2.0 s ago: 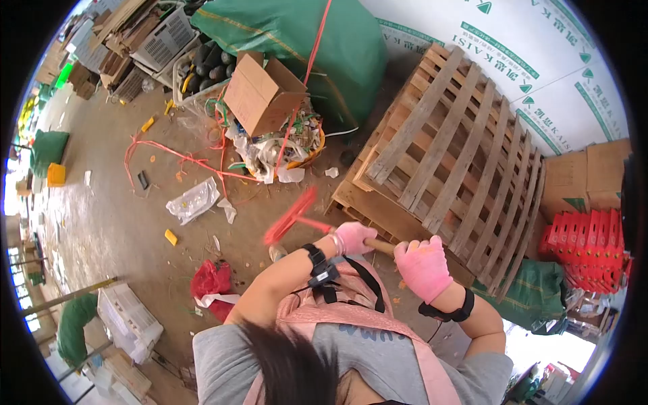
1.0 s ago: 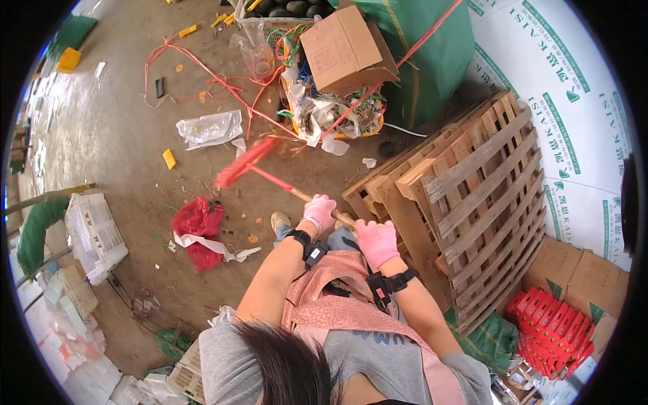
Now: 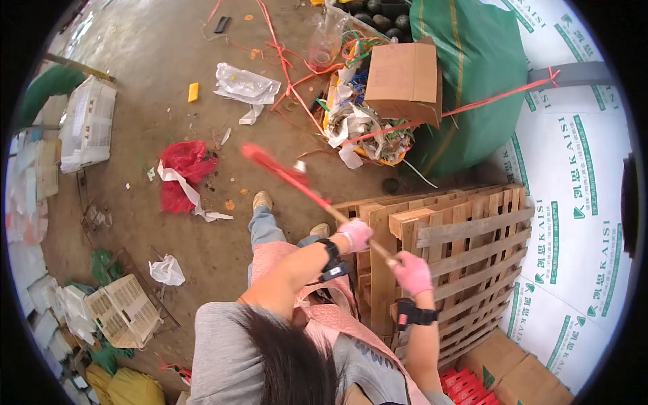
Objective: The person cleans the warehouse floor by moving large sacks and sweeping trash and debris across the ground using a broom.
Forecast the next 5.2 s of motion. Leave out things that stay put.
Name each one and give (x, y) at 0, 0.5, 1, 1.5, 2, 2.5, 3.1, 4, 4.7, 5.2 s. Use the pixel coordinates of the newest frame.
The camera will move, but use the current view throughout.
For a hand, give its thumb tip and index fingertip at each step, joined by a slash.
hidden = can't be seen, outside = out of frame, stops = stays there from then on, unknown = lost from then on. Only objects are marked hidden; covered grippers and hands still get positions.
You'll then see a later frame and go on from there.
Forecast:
red broom with wooden handle: (307, 191) (278, 183) (227, 76) (243, 55) (284, 65) outside (252, 111) hidden (254, 148) (254, 148)
clear plastic wrapper: (247, 85) (247, 85) (221, 59) (195, 27) stops
left hand: (366, 245)/(364, 239) (334, 258)/(337, 249) (227, 186)/(221, 172) (202, 198)/(200, 194) (219, 140)/(216, 139) (233, 75)/(245, 86) (246, 142)/(244, 148) (310, 112)/(306, 112) (345, 92)/(340, 90) (333, 103)/(330, 100)
right hand: (389, 260)/(398, 262) (357, 289)/(364, 277) (263, 135)/(270, 126) (334, 150)/(346, 162) (339, 137)/(342, 139) (255, 59)/(259, 61) (368, 135)/(354, 134) (307, 138)/(304, 137) (348, 104)/(346, 112) (364, 108)/(367, 95)

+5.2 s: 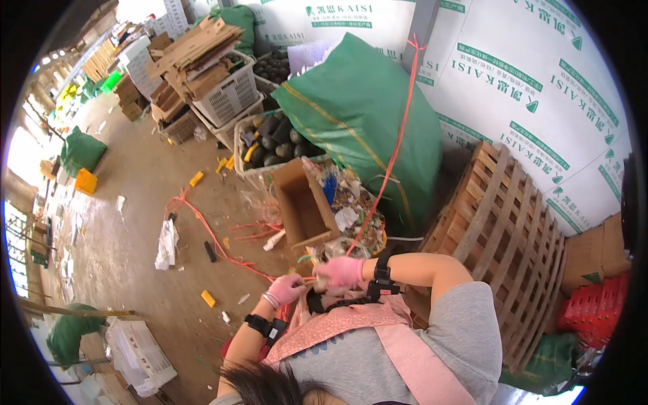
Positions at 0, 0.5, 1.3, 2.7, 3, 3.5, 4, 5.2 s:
long red plastic rope: (258, 273) (258, 273) (258, 273) (370, 144) (371, 132) (355, 229) (199, 294) (210, 247)
small knife: (320, 280) (357, 285) (395, 212) (437, 91) (413, 51) (423, 128) (422, 215) (366, 369)
left hand: (305, 288)/(303, 285) (343, 292)/(334, 290) (357, 260)/(353, 262) (395, 119)/(393, 131) (392, 107)/(388, 119) (344, 218)/(344, 224) (52, 327)/(46, 331) outside
right hand: (323, 283)/(317, 272) (355, 264)/(348, 264) (393, 207)/(390, 206) (438, 93)/(441, 90) (414, 66)/(416, 65) (438, 242)/(440, 242) (423, 227)/(427, 229) (369, 368)/(365, 373)

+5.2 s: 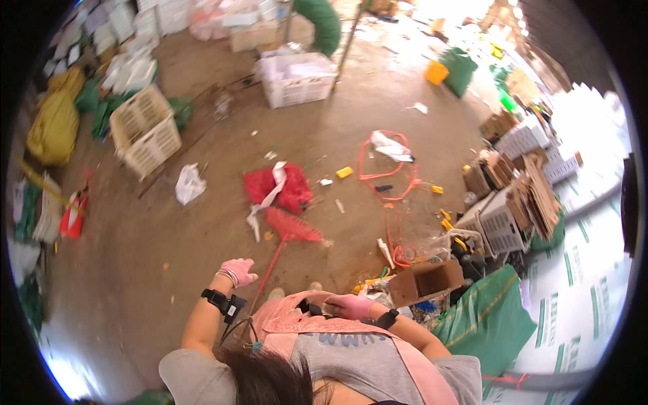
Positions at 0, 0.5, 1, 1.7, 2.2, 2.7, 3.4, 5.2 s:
red broom with wooden handle: (280, 248) (280, 248) (277, 257) (252, 206) (176, 219) (224, 249) (387, 129) (333, 125)
long red plastic rope: (390, 197) (390, 197) (390, 197) (390, 197) (390, 197) (390, 197) (399, 164) (405, 160)
red plastic bag with white strip: (277, 187) (277, 187) (277, 187) (277, 187) (277, 187) (277, 187) (357, 110) (384, 93)
white plastic bag: (189, 184) (189, 184) (189, 184) (189, 184) (189, 184) (189, 184) (189, 184) (318, 138)
left hand: (257, 277)/(250, 266) (239, 300)/(236, 298) (263, 296)/(256, 293) (243, 268)/(240, 269) (209, 231)/(210, 234) (210, 312)/(213, 312) (245, 212)/(243, 213) (269, 150)/(267, 153)
right hand: (332, 311)/(323, 305) (315, 307)/(317, 310) (302, 307)/(305, 293) (282, 294)/(279, 284) (233, 259)/(238, 259) (277, 209)/(277, 210) (401, 116)/(403, 118) (377, 87)/(372, 89)

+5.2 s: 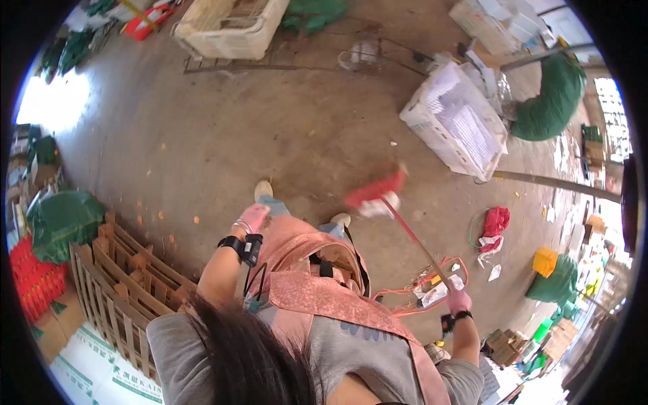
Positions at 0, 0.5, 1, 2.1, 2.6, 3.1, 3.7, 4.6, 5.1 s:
red broom with wooden handle: (400, 221) (459, 270) (392, 118) (504, 267) (377, 243) (275, 143) (427, 259) (397, 352) (304, 353)
white plastic bag: (378, 206) (463, 291) (462, 301) stops
left hand: (266, 211)/(265, 207) (289, 197)/(285, 197) (287, 129)/(288, 131) (437, 153)/(432, 153) (467, 131)/(468, 131) (475, 220)/(469, 222) (507, 151)/(503, 150) (483, 271)/(480, 269) (453, 324)/(450, 321)
right hand: (450, 291)/(450, 281) (464, 316)/(464, 314) (442, 190)/(440, 182) (467, 302)/(466, 306) (340, 159)/(327, 158) (290, 139)/(284, 131) (473, 255)/(474, 254) (421, 312)/(420, 313) (327, 330)/(328, 329)

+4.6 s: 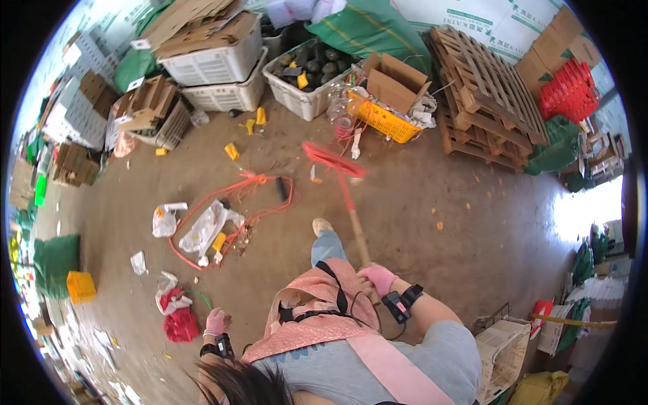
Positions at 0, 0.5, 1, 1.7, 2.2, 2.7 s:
red broom with wooden handle: (346, 194) (397, 138) (273, 170) (309, 126) (296, 140) (150, 192)
long red plastic rope: (231, 208) (231, 208) (231, 208) (231, 208) (231, 208) (185, 222)
clear plastic wrapper: (206, 228) (206, 228) (206, 228) (206, 228) (206, 228) (180, 258)
folded white paper strip: (356, 144) (356, 144) (356, 144) (300, 128) (283, 111) (283, 111)
left hand: (222, 312)/(223, 308) (235, 238)/(237, 237) (220, 279)/(223, 281) (222, 245)/(223, 243) (232, 251)/(232, 248) (222, 321)/(222, 319)
right hand: (358, 269)/(365, 271) (389, 177)/(392, 181) (307, 233)/(307, 231) (335, 178)/(341, 183) (259, 212)/(256, 207) (171, 195)/(177, 194)

